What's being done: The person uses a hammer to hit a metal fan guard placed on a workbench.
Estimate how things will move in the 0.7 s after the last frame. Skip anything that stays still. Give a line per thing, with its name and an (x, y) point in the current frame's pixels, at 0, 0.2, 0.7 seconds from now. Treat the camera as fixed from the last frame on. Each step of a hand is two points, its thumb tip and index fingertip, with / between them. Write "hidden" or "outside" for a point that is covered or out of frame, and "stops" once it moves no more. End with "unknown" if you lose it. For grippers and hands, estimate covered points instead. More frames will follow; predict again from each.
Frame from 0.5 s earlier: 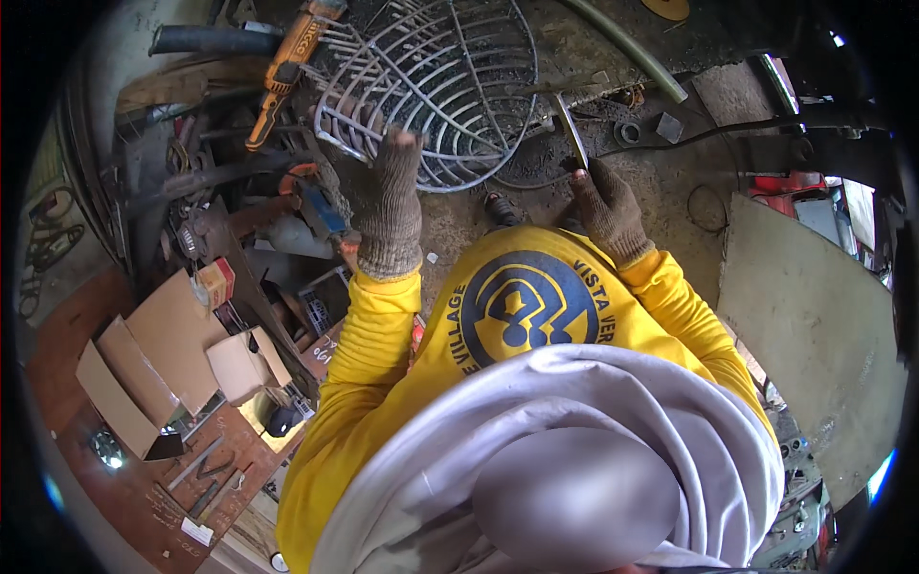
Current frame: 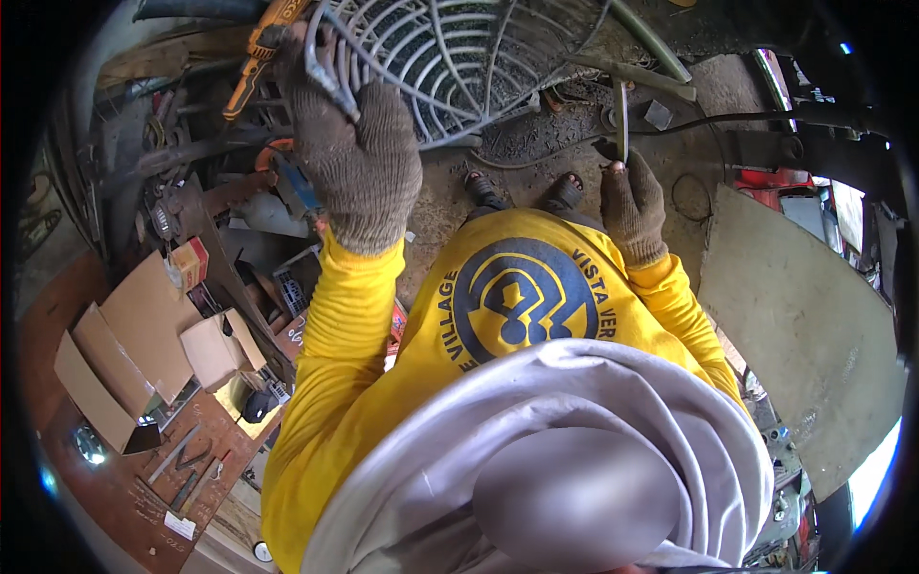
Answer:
metal wire fan guard: (459, 55) (478, 41) (505, 51)
metal-handled hammer: (620, 122) (602, 129) (579, 121)
left hand: (381, 80)/(302, 38) (401, 89)/(340, 43) (441, 120)/(396, 51)
right hand: (613, 162)/(601, 152) (600, 170)/(598, 160) (586, 166)/(594, 149)

